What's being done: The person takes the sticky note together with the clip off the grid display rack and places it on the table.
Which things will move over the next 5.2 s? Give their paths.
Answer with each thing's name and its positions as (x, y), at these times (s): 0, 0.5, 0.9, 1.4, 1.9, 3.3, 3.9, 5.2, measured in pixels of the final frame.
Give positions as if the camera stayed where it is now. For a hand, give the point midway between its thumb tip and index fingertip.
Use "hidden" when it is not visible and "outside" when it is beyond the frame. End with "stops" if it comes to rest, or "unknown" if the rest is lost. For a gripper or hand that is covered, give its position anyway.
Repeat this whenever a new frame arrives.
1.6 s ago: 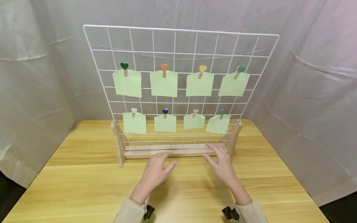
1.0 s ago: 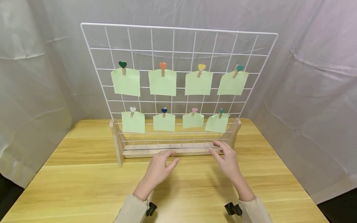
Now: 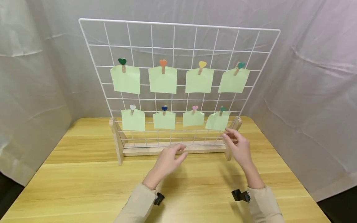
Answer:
left hand: (188, 150) (192, 146) (198, 141) (202, 137) (208, 131) (217, 125) (215, 121) (212, 122)
right hand: (225, 132) (229, 127) (230, 122) (228, 115) (227, 111) (223, 107) stops

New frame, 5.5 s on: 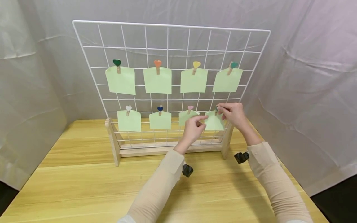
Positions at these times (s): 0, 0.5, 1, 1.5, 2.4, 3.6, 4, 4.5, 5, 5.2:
light green sticky note: (214, 121) (215, 121) (215, 122) (215, 122) (215, 130) (217, 143) (219, 149) (219, 154) (220, 159) (221, 160)
teal heart wooden clip: (217, 110) (219, 109) (221, 107) (224, 108) (230, 120) (238, 134) (239, 139) (240, 144) (241, 148) (241, 149)
left hand: (208, 120) (208, 121) (208, 121) (207, 122) (208, 130) (210, 145) (212, 150) (212, 155) (213, 159) (214, 160)
right hand: (218, 107) (220, 105) (223, 104) (227, 104) (233, 117) (242, 132) (242, 137) (243, 140) (242, 144) (242, 145)

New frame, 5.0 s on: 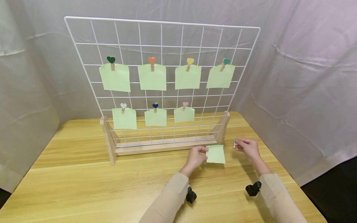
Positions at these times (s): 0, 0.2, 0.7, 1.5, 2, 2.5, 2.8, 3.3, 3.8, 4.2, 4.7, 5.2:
light green sticky note: (215, 154) (216, 156) (216, 159) (218, 162) (220, 162) (221, 163) (222, 162) (221, 164) stops
teal heart wooden clip: (235, 144) (235, 145) (233, 148) (230, 154) stops
left hand: (209, 155) (209, 156) (209, 159) (212, 164) (213, 163) (213, 164) (214, 164) (212, 162) (209, 157) (206, 153) (201, 149) (196, 143)
right hand: (236, 140) (236, 141) (233, 145) (232, 150) (231, 152) (231, 153) (231, 153) (231, 152) (232, 148) (230, 144) (223, 139) (215, 134)

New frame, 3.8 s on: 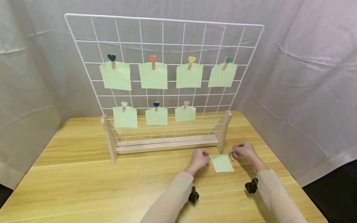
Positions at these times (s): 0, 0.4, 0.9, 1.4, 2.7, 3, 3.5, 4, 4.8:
left hand: (210, 157) (206, 153) (202, 148) (197, 142) (182, 127) (179, 123) (177, 120) (178, 119) (182, 118)
right hand: (234, 147) (231, 144) (224, 139) (216, 133) (197, 113) (194, 109) (189, 103) stops

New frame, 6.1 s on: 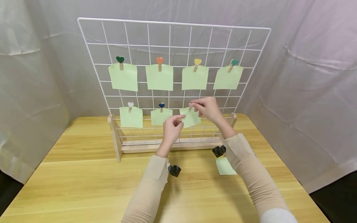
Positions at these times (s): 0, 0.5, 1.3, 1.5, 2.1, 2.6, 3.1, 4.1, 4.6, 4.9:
light green sticky note: (190, 117) (190, 118) (192, 119) (192, 121) (193, 126) (195, 129) (194, 132) (195, 142) (197, 148) (196, 151)
pink heart wooden clip: (190, 107) (190, 107) (193, 105) (193, 106) (196, 112) (199, 114) (202, 118) (209, 132) (211, 138) (211, 142)
left hand: (185, 119) (185, 120) (185, 121) (185, 122) (186, 127) (186, 130) (187, 134) (189, 144) (190, 150) (190, 153)
right hand: (192, 104) (192, 104) (195, 103) (195, 105) (198, 111) (202, 112) (204, 116) (211, 129) (214, 135) (214, 140)

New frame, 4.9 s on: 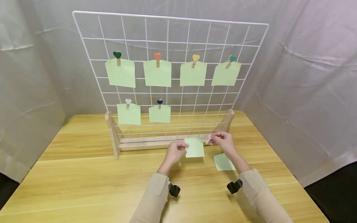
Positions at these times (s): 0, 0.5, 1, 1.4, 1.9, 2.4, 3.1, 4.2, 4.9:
light green sticky note: (195, 147) (196, 150) (196, 153) (196, 154) (197, 154) (197, 155) stops
pink heart wooden clip: (209, 139) (211, 142) (210, 146) (209, 149) (209, 152) (209, 153) stops
left hand: (188, 149) (189, 152) (190, 155) (191, 155) (191, 156) (192, 157) (193, 157) (192, 154) (185, 146)
right hand: (212, 136) (213, 139) (212, 143) (211, 146) (210, 149) (211, 150) (211, 150) (211, 148) (202, 140)

